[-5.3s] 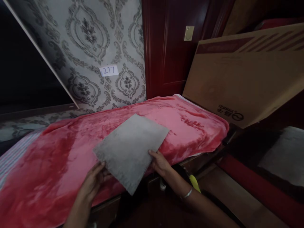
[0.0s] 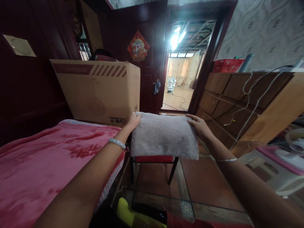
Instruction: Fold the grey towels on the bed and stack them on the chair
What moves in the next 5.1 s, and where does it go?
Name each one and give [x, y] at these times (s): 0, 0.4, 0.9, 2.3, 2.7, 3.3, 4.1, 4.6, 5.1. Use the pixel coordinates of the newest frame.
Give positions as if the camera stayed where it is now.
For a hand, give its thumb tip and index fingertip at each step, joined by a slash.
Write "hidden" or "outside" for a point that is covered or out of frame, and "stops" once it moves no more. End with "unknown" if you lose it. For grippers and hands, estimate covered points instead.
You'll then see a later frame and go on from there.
pink fleece blanket: [45, 165] [45, 165] [45, 165] [45, 165] [45, 165] [45, 165] [45, 165] outside outside
left hand: [141, 115]/[139, 117] [155, 124]/[151, 109] [159, 135]/[156, 117] unknown
right hand: [186, 121]/[184, 116] [168, 123]/[168, 111] [165, 130]/[163, 115] [166, 131]/[165, 118] [162, 137]/[157, 122] outside/[43, 226] unknown

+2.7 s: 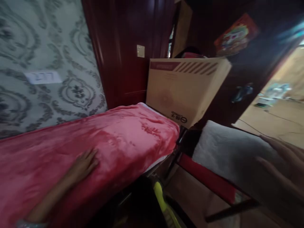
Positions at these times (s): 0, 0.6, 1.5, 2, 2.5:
pink fleece blanket: [90, 149] [90, 149] [90, 149] [83, 167] [80, 168]
left hand: [98, 161]/[101, 149] outside/[23, 209] outside outside outside
right hand: [258, 158]/[256, 135] [130, 157]/[127, 154] unknown

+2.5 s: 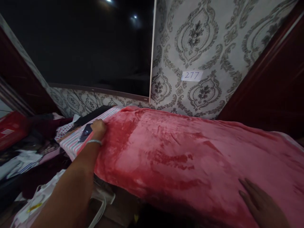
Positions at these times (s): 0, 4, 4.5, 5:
pink fleece blanket: [190, 158] [170, 151] [163, 152] [171, 148]
right hand: [242, 194]/[237, 182] [277, 124]/[275, 125] [288, 135]/[285, 132] outside

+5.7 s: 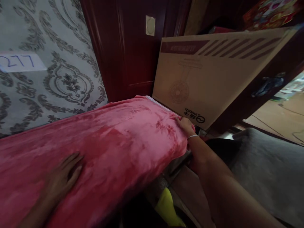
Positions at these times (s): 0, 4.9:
pink fleece blanket: [90, 155] [109, 160]

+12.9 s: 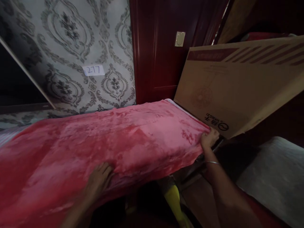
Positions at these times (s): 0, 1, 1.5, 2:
pink fleece blanket: [105, 149] [112, 143] [110, 146] [114, 142]
left hand: [112, 171]/[113, 172] [108, 172]/[115, 162] unknown
right hand: [204, 133]/[209, 127] [202, 130]/[203, 130] [208, 126]/[208, 126] [205, 129]/[206, 126]

